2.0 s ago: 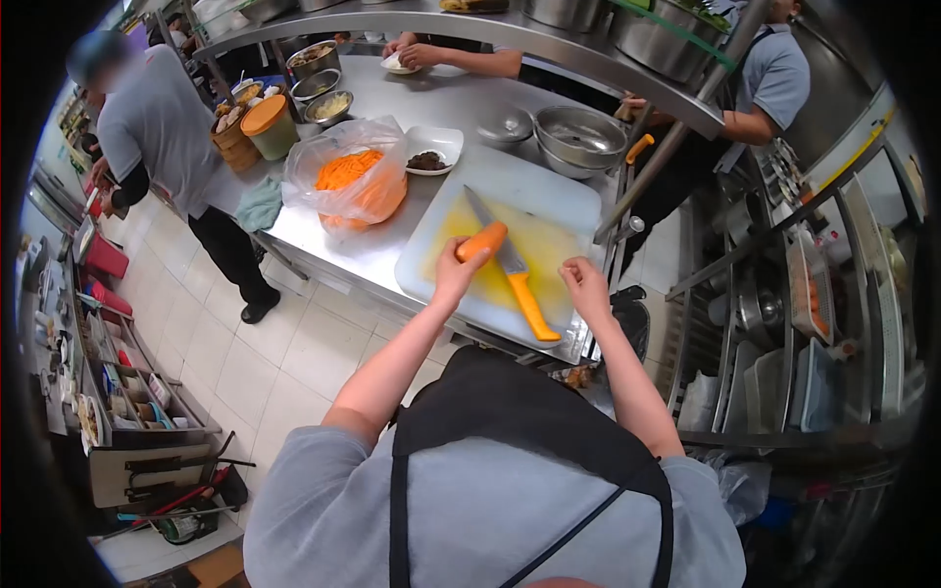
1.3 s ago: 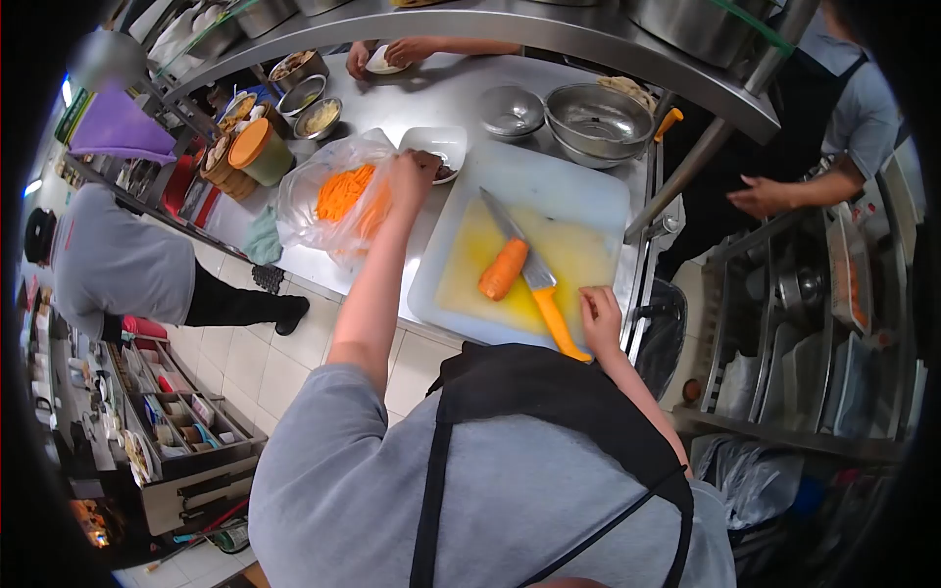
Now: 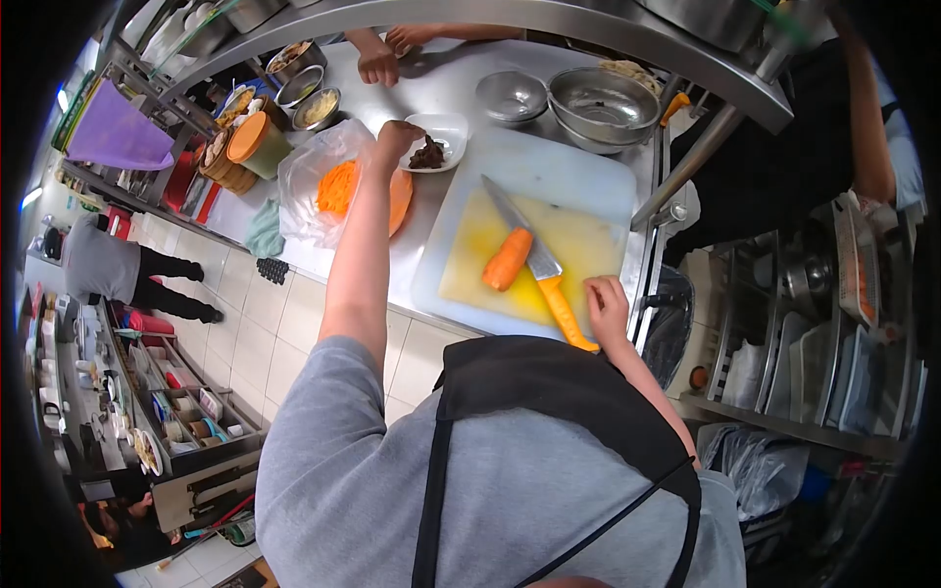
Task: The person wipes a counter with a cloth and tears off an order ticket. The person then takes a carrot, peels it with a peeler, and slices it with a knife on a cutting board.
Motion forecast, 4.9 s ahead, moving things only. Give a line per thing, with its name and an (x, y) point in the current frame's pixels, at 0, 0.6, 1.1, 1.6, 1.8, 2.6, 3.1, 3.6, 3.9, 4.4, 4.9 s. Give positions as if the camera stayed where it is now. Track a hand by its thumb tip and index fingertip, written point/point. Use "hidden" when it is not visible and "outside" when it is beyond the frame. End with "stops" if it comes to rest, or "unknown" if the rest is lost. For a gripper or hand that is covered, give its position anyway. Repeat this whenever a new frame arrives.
whole carrot: (507, 259) (507, 259) (507, 259) (507, 259) (507, 259) (512, 258) (512, 257) (517, 250) (515, 253) (510, 249) (627, 321)
black Y-shaped peeler: hidden hidden hidden hidden hidden hidden hidden (806, 220) (787, 269) (754, 305) (766, 330)
small dark brown piece of food: (429, 146) (452, 110) outside hidden hidden hidden hidden hidden hidden hidden hidden
left hand: (420, 134)/(420, 133) (433, 96)/(442, 97) unknown
right hand: (593, 291)/(591, 285) (593, 289)/(592, 284) (593, 291)/(592, 287) (595, 293)/(595, 287) (597, 295)/(596, 290) (592, 290)/(590, 281) (795, 247)/(788, 240) (815, 268)/(794, 264) (801, 276)/(777, 267) (757, 306)/(751, 292) (763, 328)/(768, 304)

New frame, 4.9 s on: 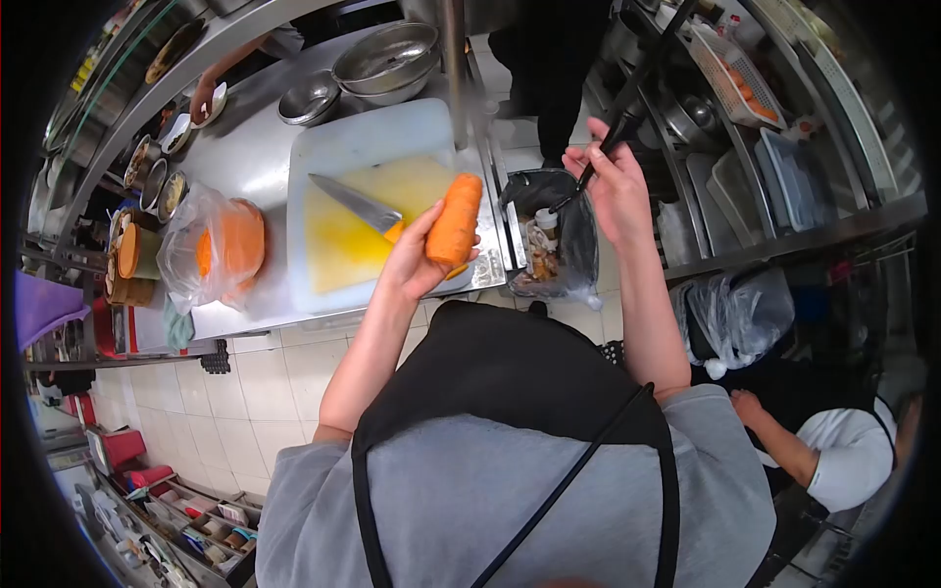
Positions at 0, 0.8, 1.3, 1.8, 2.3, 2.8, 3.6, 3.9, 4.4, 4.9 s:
whole carrot: (454, 220) (542, 211) (536, 199) (554, 206) (533, 209) (529, 209) (546, 215) (547, 219) (526, 210) (527, 210)
black Y-shaped peeler: (604, 150) (590, 153) (630, 127) (607, 141) (625, 138) (584, 147) (582, 174) (592, 165) (572, 170) (592, 147)
left hand: (434, 204)/(462, 204) (524, 183)/(546, 191) (517, 178)/(542, 184) (538, 184)/(553, 187) (514, 187)/(539, 190) (508, 187)/(538, 187) (529, 192)/(550, 198) (532, 196)/(555, 205) (511, 191)/(530, 194) (512, 189)/(535, 195)
right hand: (596, 148)/(593, 125) (605, 117)/(595, 109) (685, 111)/(639, 101) (661, 104)/(618, 115) (671, 91)/(636, 99) (607, 117)/(600, 117) (601, 155)/(600, 133) (607, 149)/(606, 137) (589, 152)/(587, 133) (611, 134)/(614, 122)

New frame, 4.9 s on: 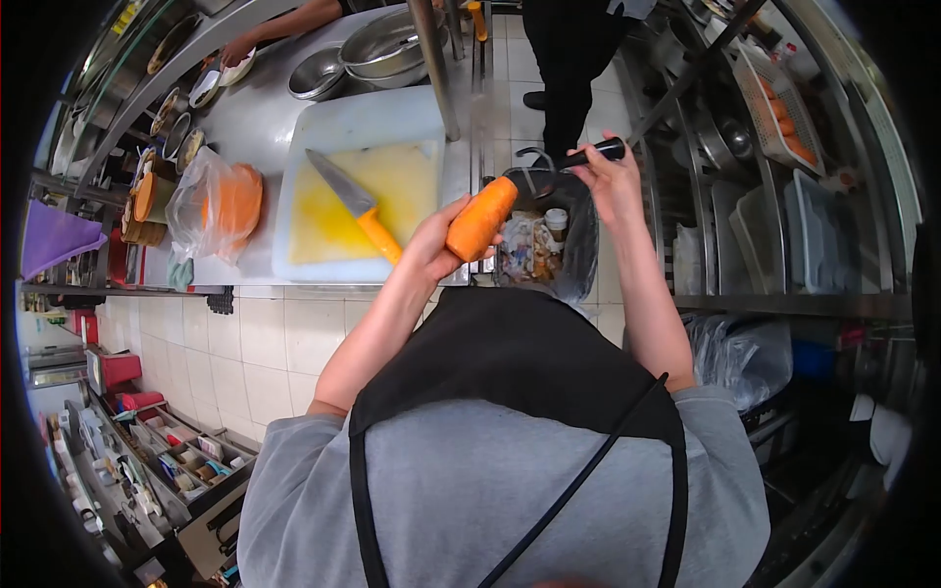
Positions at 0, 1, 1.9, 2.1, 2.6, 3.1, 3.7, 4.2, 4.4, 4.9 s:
black Y-shaped peeler: (572, 160) (513, 178) (546, 170) (588, 165) (583, 161) (562, 164) (566, 163) (566, 159) (580, 152) (590, 153)
right hand: (593, 148)/(604, 134) (534, 160)/(543, 133) (564, 156)/(575, 132) (604, 151)/(619, 136) (605, 148)/(619, 127) (575, 150)/(588, 124) (582, 150)/(595, 123) (583, 145)/(598, 120) (600, 135)/(618, 111) (606, 135)/(623, 118)

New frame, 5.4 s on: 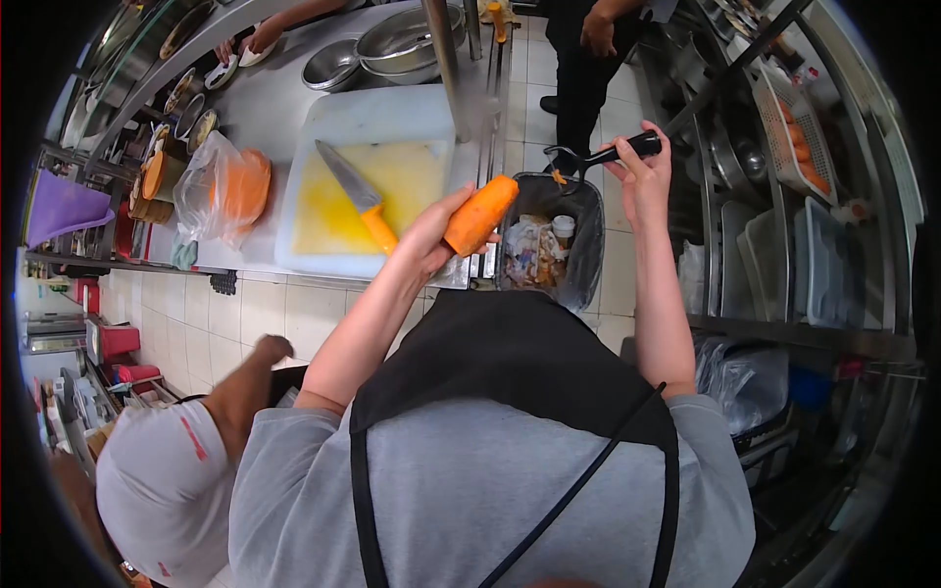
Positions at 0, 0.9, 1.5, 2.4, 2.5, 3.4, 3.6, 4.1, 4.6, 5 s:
whole carrot: (481, 215) (488, 212) (482, 215) (493, 213) (493, 217) (481, 214) (489, 209) (483, 217) (494, 215) (500, 217)
black Y-shaped peeler: (601, 157) (533, 180) (596, 169) (531, 187) (556, 171) (607, 166) (573, 165) (610, 159) (563, 167) (570, 163)
left hand: (470, 183)/(494, 201) (471, 189)/(493, 192) (469, 191)/(500, 200) (479, 185)/(502, 196) (479, 191)/(501, 201) (468, 183)/(494, 197) (476, 181)/(504, 193) (472, 185)/(496, 199) (480, 181)/(505, 197) (493, 186)/(514, 203)
right hand: (621, 140)/(642, 124) (551, 161)/(567, 132) (615, 155)/(632, 137) (545, 168)/(563, 133) (577, 151)/(592, 128) (624, 148)/(641, 134) (596, 145)/(618, 122) (629, 145)/(646, 132) (583, 149)/(599, 128) (596, 142)/(617, 118)

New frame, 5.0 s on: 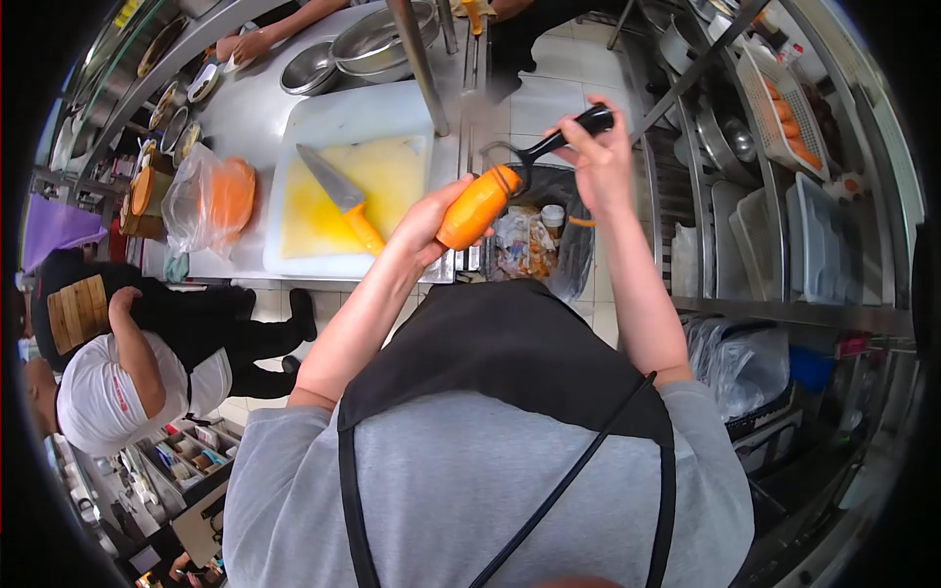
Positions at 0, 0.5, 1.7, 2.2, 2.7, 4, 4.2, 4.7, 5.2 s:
whole carrot: (478, 207) (474, 199) (471, 200) (465, 200) (471, 211) (477, 168) (489, 203) (477, 221) (469, 220)
black Y-shaped peeler: (545, 147) (512, 168) (531, 152) (573, 135) (570, 137) (535, 173) (541, 171) (548, 154) (588, 153)
left hand: (468, 176)/(491, 192) (458, 171)/(487, 180) (455, 173)/(483, 184) (446, 170)/(475, 184) (457, 178)/(488, 193) (453, 168)/(454, 156) (469, 187)/(492, 180) (499, 240)/(490, 196) (486, 240)/(481, 189)
right hand: (570, 124)/(592, 99) (536, 141)/(557, 110) (550, 131)/(573, 102) (596, 119)/(618, 101) (592, 121)/(610, 105) (531, 170)/(543, 136) (525, 175)/(532, 140) (578, 131)/(588, 111) (609, 137)/(622, 125)

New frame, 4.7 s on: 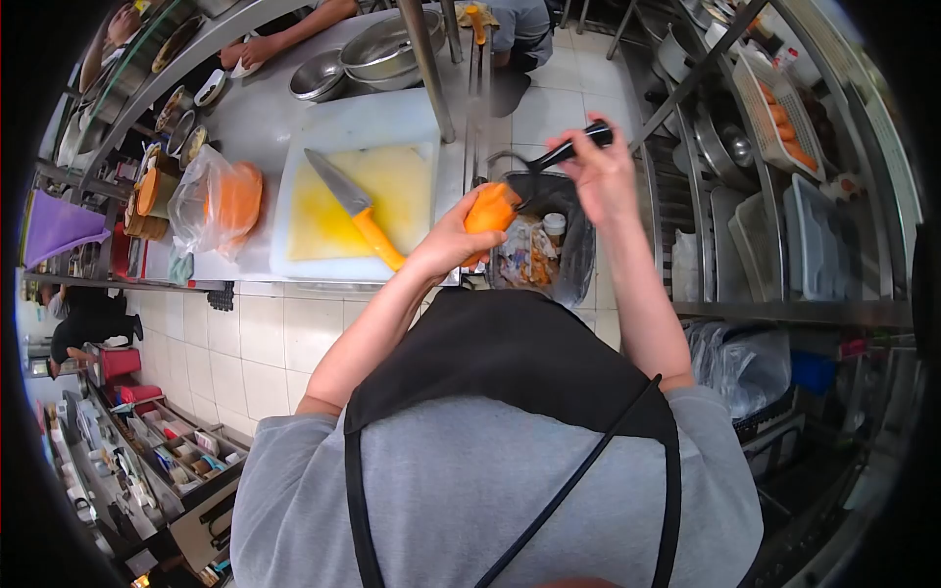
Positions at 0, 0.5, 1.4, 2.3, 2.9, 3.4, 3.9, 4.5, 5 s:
whole carrot: (485, 220) (477, 219) (475, 222) (471, 220) (502, 192) (508, 190) (493, 199) (504, 234) (488, 223)
black Y-shaped peeler: (553, 156) (590, 156) (543, 163) (582, 153) (570, 162) (630, 177) (600, 188) (551, 176) (594, 161)
left hand: (506, 238)/(497, 198) (494, 238)/(488, 190) (500, 234)/(486, 186) (493, 226)/(484, 187) (521, 190)/(524, 156) (526, 189)/(525, 156) (509, 193)/(514, 168) (523, 250)/(520, 214) (506, 241)/(506, 191)
right hand: (581, 134)/(590, 116) (610, 141)/(622, 129) (567, 142)/(579, 124) (611, 133)/(626, 111) (587, 155)/(581, 153) (641, 150)/(636, 139) (596, 151)/(609, 137) (566, 126)/(582, 117) (615, 123)/(631, 121)

